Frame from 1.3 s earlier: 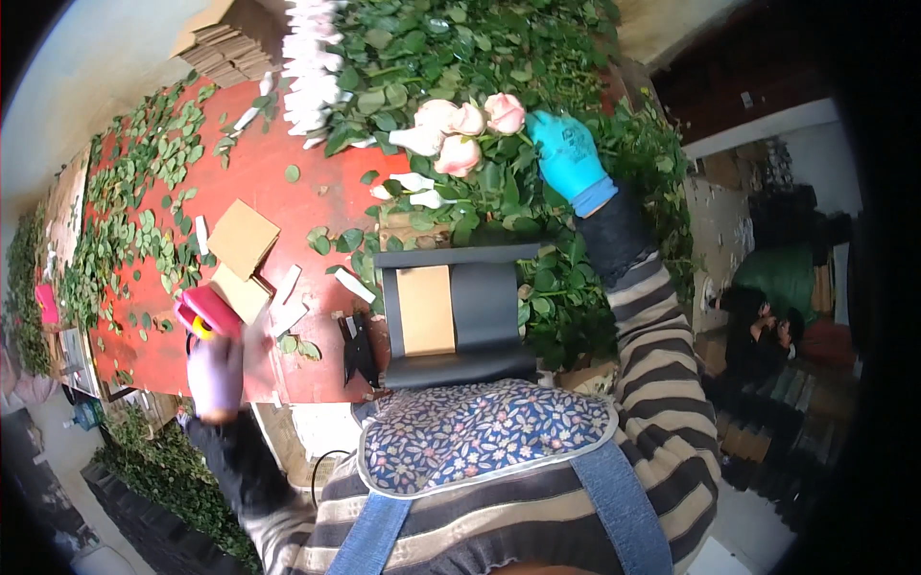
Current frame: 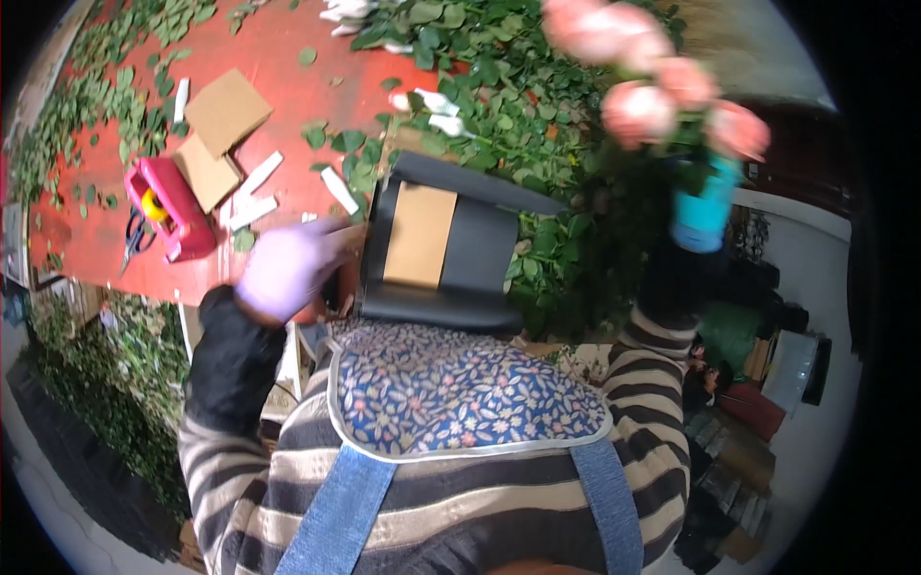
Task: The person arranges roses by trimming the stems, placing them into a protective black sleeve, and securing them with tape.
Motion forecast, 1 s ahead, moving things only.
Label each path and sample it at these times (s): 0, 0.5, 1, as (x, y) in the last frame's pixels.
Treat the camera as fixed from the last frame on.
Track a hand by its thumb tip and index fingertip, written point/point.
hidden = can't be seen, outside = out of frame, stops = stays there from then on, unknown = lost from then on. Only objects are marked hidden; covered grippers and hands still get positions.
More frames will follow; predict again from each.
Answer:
bunch of pale pink roses: (640, 129) (485, 272) (481, 258)
left hand: (341, 256)/(357, 232) (410, 249)/(416, 242) (399, 263)/(411, 263)
right hand: (644, 126)/(645, 106) (539, 265)/(521, 239) (517, 267)/(495, 238)

